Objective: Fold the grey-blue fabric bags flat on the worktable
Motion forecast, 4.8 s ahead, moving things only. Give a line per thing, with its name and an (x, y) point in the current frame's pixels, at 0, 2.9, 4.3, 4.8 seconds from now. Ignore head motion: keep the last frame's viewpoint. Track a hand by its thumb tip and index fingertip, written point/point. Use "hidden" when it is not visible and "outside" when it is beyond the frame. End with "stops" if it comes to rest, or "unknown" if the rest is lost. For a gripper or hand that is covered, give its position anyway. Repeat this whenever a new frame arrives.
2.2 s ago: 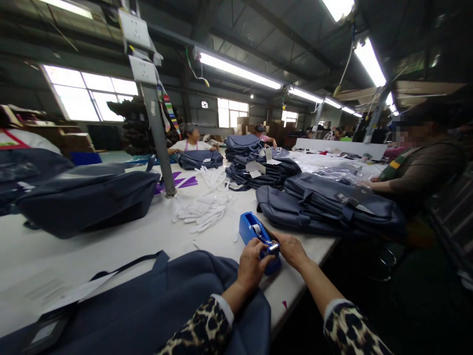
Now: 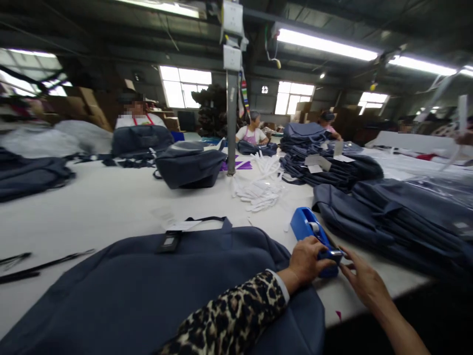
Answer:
grey-blue bag with white paper tags: (191, 164) (191, 164) (174, 167) (173, 225)

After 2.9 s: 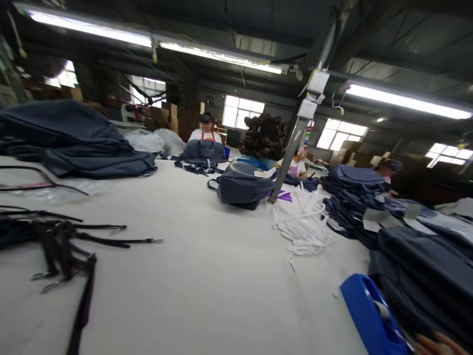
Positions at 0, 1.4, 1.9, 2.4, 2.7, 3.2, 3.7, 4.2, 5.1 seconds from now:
grey-blue bag with white paper tags: (245, 184) (240, 189) (243, 248) (244, 298) (261, 300) (247, 288) (256, 284) (249, 280) (251, 277)

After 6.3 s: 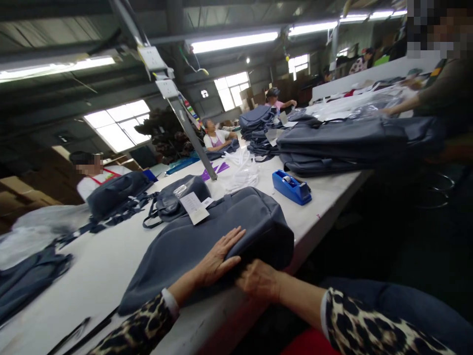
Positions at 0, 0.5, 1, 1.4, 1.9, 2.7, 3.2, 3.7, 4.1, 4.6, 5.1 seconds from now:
grey-blue bag with white paper tags: (214, 242) (212, 254) (211, 253) (213, 247) (211, 243) (212, 241) (210, 245) (207, 243) (207, 248) (215, 247) (239, 239)
left hand: (241, 262)/(244, 236) (256, 301)/(260, 263) (257, 304)/(260, 267) (272, 250)/(274, 246) (275, 252)/(278, 240) (271, 254)/(275, 241) (286, 295)/(290, 247) (276, 276)/(280, 238) (261, 269)/(269, 240) (276, 286)/(275, 259) (200, 274)/(204, 271)
right hand: (244, 281)/(242, 283) (286, 245)/(284, 244) (275, 217)/(277, 221) (286, 215)/(287, 223) (270, 210)/(271, 227) unknown

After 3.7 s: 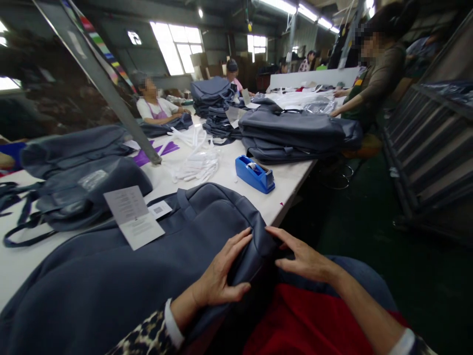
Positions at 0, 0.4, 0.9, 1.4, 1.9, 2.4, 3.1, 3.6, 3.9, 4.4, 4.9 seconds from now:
grey-blue bag with white paper tags: (144, 264) (144, 276) (160, 265) (198, 246) (213, 237) (214, 238) (189, 280) (176, 279) (174, 280) (157, 300) (174, 279)
left hand: (250, 285)/(251, 237) (230, 279)/(240, 243) (245, 287)/(244, 258) (135, 310)/(142, 303) (101, 336)/(113, 311) (81, 337)/(89, 329) (81, 342)/(89, 340) outside outside outside/(62, 351) unknown
right hand: (277, 254)/(264, 228) (261, 246)/(258, 248) (254, 276)/(234, 265) (261, 246)/(245, 238) (210, 260)/(207, 262) (212, 268)/(197, 263) outside (137, 341)/(163, 311) outside/(173, 340) outside/(40, 305) (82, 307)/(83, 301)

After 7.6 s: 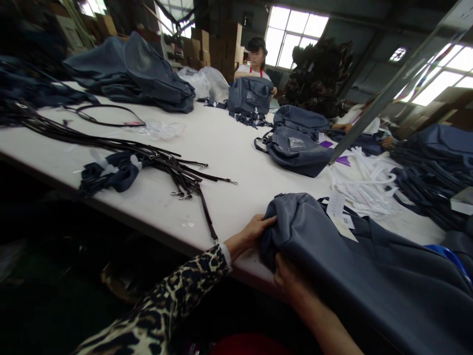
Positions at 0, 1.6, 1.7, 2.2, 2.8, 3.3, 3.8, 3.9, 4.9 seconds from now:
grey-blue bag with white paper tags: (366, 271) (458, 338) outside (466, 324) (422, 302) (390, 280) (381, 276) (383, 276) (378, 285)

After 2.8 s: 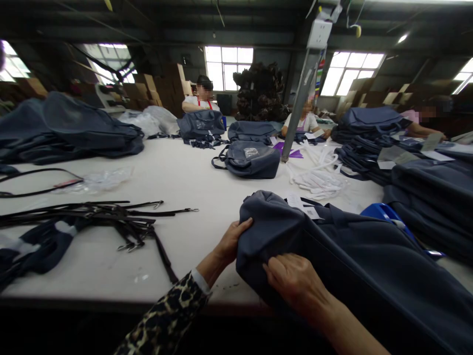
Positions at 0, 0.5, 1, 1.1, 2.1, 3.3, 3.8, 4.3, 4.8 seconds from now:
grey-blue bag with white paper tags: (351, 266) (328, 256) (325, 254) (327, 254) (327, 264) (311, 252) (321, 260) (317, 256) (305, 251)
left hand: (256, 220)/(260, 226) (248, 248)/(254, 241) (251, 242)/(250, 235) (249, 241)/(249, 234) (241, 249)/(240, 241) (241, 256)/(250, 250) (244, 246)/(244, 254) (242, 234)/(244, 246) unknown
right hand: (266, 261)/(270, 275) (252, 261)/(255, 267) (254, 268)/(245, 268) (255, 269)/(245, 265) (252, 276)/(245, 268) (273, 266)/(281, 276) (234, 279)/(230, 261) (243, 250)/(244, 245) (236, 260)/(234, 248)

